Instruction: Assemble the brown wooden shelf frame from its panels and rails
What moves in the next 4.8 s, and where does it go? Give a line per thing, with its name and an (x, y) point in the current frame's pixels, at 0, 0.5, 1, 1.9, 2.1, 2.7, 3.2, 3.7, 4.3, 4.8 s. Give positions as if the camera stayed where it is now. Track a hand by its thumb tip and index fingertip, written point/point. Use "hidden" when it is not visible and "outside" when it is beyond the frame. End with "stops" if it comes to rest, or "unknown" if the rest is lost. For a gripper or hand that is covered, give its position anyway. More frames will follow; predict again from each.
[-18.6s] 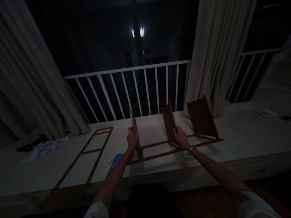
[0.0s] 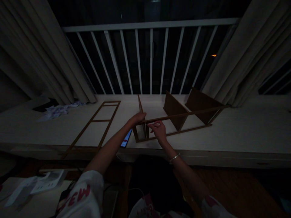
small metal hex key: (152, 124) (150, 123) (141, 124) (144, 127) (146, 128) (147, 126) (147, 125) (141, 124) (143, 126) (142, 127)
right hand: (150, 124)/(155, 123) (149, 124)/(150, 124) (144, 125)/(144, 123) (145, 126)/(145, 128) (147, 126)/(150, 127) (150, 124)/(155, 120) (147, 126)/(149, 124) (146, 128)/(142, 124) (146, 126)/(144, 128) (145, 125)/(143, 125)

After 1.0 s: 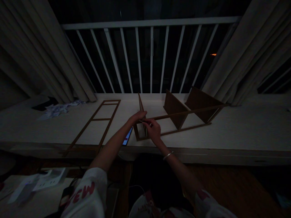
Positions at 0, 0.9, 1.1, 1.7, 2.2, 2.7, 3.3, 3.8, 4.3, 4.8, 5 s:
small metal hex key: (143, 122) (146, 125) (147, 126) (148, 124) (148, 123) (142, 122) (144, 124) (143, 125) (146, 124) (148, 123) (149, 123)
right hand: (145, 124)/(146, 122) (146, 124)/(147, 126) (148, 124)/(151, 125) (151, 122)/(156, 119) (148, 124)/(150, 122) (147, 126)/(143, 122) (147, 124)/(145, 126) (147, 123)/(144, 123) (147, 125)/(146, 126) stops

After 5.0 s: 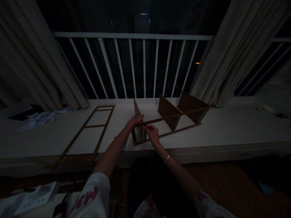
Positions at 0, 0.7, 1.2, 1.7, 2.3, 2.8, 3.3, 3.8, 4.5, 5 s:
small metal hex key: (147, 126) (149, 125) (152, 122) (151, 120) (150, 120) (149, 119) (147, 120) (142, 121) (146, 120) (151, 122)
right hand: (145, 127)/(146, 128) (147, 125)/(150, 126) (147, 122)/(153, 119) (148, 122)/(155, 122) (147, 122)/(150, 120) (147, 123)/(150, 119) (147, 124)/(145, 121) (146, 123)/(144, 121) (147, 123)/(147, 120) (148, 122)/(152, 122)

